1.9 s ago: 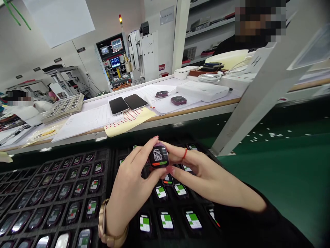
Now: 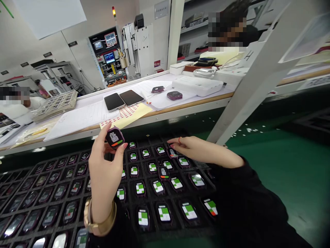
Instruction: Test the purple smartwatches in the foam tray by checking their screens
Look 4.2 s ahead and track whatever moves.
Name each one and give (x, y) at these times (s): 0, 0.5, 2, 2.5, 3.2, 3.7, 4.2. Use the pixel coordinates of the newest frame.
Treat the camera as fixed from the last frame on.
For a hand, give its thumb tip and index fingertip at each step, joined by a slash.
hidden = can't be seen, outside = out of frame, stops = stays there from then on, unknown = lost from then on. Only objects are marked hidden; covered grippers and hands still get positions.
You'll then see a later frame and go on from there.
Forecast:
purple smartwatch: (114, 138) (150, 144) (153, 143) (153, 146) (141, 141) (138, 144) (138, 144)
left hand: (125, 143)/(109, 123) (151, 153)/(150, 128) (154, 152)/(150, 127) (157, 154)/(151, 129) (111, 143)/(112, 133) (108, 140)/(109, 133) (118, 139)/(120, 133)
right hand: (171, 144)/(167, 147) (165, 139)/(150, 139) (156, 151)/(144, 131) (152, 145)/(145, 133) (139, 143)/(140, 140) (158, 154)/(151, 148) (183, 162)/(176, 144)

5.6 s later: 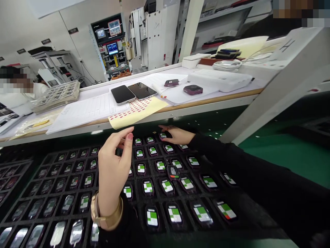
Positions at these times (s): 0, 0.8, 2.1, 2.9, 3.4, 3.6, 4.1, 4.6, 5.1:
purple smartwatch: (174, 172) (173, 172) (166, 147) (169, 145) (171, 144) stops
left hand: (131, 136)/(134, 129) (131, 136)/(134, 129) (136, 137)/(138, 132) (159, 155)/(168, 141) (160, 155)/(164, 126) (160, 155)/(164, 125) (165, 154)/(171, 129) (169, 154)/(174, 131) (167, 153)/(170, 130)
right hand: (162, 139)/(157, 127) (175, 181)/(165, 159) (168, 156)/(157, 137) (172, 155)/(161, 135) (174, 153)/(162, 129) (173, 153)/(161, 128) (176, 155)/(164, 121) (184, 139)/(165, 125) (178, 149)/(164, 125)

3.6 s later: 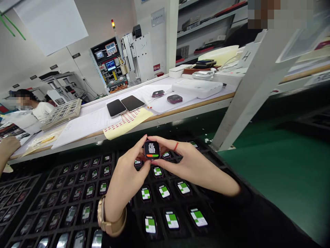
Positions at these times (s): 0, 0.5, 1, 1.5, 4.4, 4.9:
black foam tray of smartwatches: (72, 193) (72, 193) (72, 193) (72, 193) (65, 201) (63, 199)
left hand: (147, 161)/(147, 134) (150, 160)/(152, 138) (154, 160)/(154, 139) (152, 159)/(152, 139) outside (49, 243)/(53, 235)
right hand: (155, 159)/(145, 137) (157, 160)/(146, 131) (161, 146)/(148, 135) (156, 154)/(146, 135) (218, 163)/(218, 169) unknown

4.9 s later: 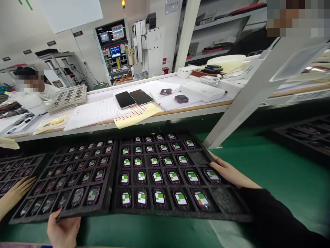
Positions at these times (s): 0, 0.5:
black foam tray of smartwatches: (159, 173) (153, 176)
left hand: (64, 206)/(66, 201) (52, 203)/(54, 191)

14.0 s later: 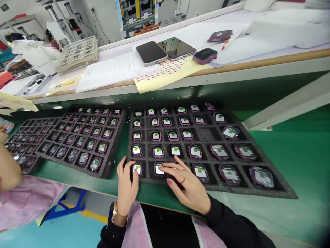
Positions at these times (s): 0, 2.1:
left hand: (133, 170)/(135, 162) (122, 171)/(123, 163)
right hand: (169, 177)/(161, 168) (241, 208)/(255, 227)

